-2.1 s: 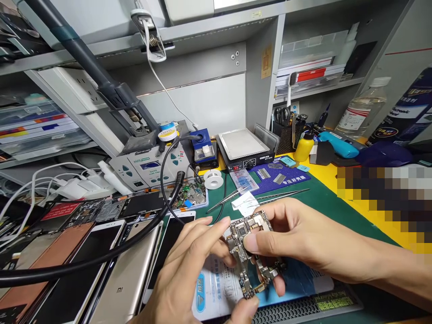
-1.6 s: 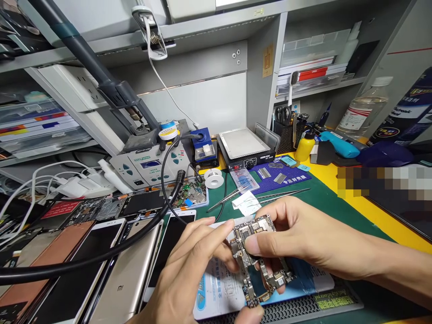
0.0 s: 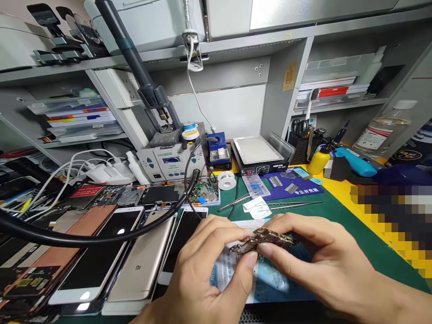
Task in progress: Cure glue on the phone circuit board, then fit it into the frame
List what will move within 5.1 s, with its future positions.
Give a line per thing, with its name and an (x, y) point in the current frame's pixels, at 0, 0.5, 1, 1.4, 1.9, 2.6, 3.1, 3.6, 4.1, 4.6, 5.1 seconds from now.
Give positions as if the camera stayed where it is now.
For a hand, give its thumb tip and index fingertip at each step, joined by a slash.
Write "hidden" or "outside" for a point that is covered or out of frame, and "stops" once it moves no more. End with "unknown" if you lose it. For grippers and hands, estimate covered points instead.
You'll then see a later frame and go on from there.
phone circuit board: (262, 240) (261, 259) (252, 236) (251, 235) (244, 232) (236, 234) (239, 236) (239, 236) (239, 237) (237, 240) (237, 239)
left hand: (242, 253)/(254, 244) (242, 254)/(251, 256) (231, 248)/(247, 243) (233, 252)/(245, 240) (242, 242)/(227, 207) (244, 242)/(225, 199) (245, 240)/(228, 198) (244, 241)/(227, 200) (244, 245)/(228, 199) (245, 258)/(225, 196) (245, 260)/(224, 196)
right hand: (263, 247)/(265, 253) (262, 238)/(260, 240) (265, 239)/(257, 236) (273, 247)/(263, 245) (280, 248)/(273, 245) (267, 259)/(262, 255) (264, 262)/(269, 253) (266, 265)/(273, 265) (268, 270)/(274, 270) (269, 272)/(275, 263) (270, 264)/(272, 252)

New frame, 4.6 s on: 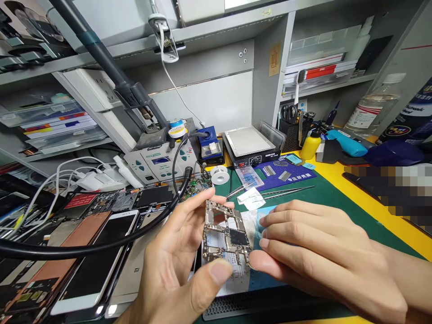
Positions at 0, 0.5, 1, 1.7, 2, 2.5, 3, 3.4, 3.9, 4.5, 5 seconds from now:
phone circuit board: (225, 236) (225, 235) (225, 231) (225, 227) (223, 226) (222, 232) (228, 214) (228, 221) (213, 222) (217, 232) (218, 231)
left hand: (230, 254)/(211, 193) (231, 255)/(208, 194) (226, 250)/(209, 193) (222, 246)/(209, 197) (224, 244)/(208, 196) (227, 258)/(201, 201) (219, 233)/(204, 191) (229, 233)/(214, 197) (219, 231)/(197, 203) (216, 230)/(209, 226) (218, 228)/(210, 224)
right hand: (259, 262)/(264, 254) (259, 254)/(261, 243) (260, 248)/(268, 245) (260, 245)/(265, 242) (261, 241)/(268, 242) (255, 234)/(240, 227) (260, 226)/(252, 228) (255, 229)/(251, 237) (283, 217)/(284, 239) (292, 242)/(271, 244) (275, 247)/(257, 252)

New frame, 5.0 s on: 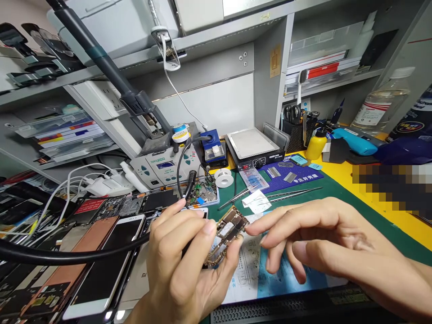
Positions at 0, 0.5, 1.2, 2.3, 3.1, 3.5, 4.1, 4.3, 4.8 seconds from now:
phone circuit board: (223, 236) (221, 231) (226, 230) (227, 234) (229, 238) stops
left hand: (223, 232)/(216, 229) (227, 235)/(210, 205) (230, 236)/(221, 204) (228, 246)/(215, 206) (232, 249)/(220, 213) (234, 246)/(217, 208) (233, 244)/(224, 210) (233, 244)/(225, 210) (232, 249)/(225, 214)
right hand: (283, 253)/(264, 259) (292, 236)/(266, 237) (280, 226)/(255, 231) (257, 230)/(258, 255) (259, 242)/(267, 263) (259, 246)/(261, 265) (255, 257)/(259, 261) (254, 256)/(258, 260) (253, 253)/(261, 263)

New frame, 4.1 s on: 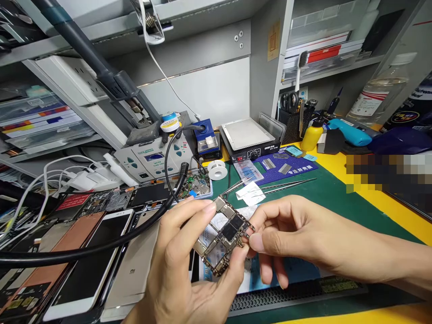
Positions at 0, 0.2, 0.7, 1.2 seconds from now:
phone circuit board: (223, 235) (223, 236) (222, 236) (228, 219)
left hand: (225, 239)/(213, 204) (225, 238)/(215, 204) (223, 244)/(215, 208) (217, 233)/(205, 202)
right hand: (247, 253)/(252, 256) (246, 252)/(251, 255) (245, 249)/(254, 258) (249, 227)/(256, 231)

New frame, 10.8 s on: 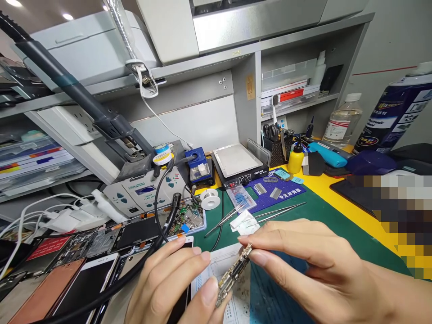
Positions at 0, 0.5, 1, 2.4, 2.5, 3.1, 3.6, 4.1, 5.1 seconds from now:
phone circuit board: (234, 273) (235, 272) (233, 286) (228, 293) (228, 296) (228, 300) (230, 304) (231, 300) (234, 299)
right hand: (260, 258)/(245, 248) (262, 260)/(240, 249) (245, 266)/(253, 286) (245, 255)/(250, 261) (243, 255)/(244, 250) (244, 259)/(242, 268) (246, 275)/(247, 271) (244, 270)/(250, 270) (248, 274)/(252, 260)

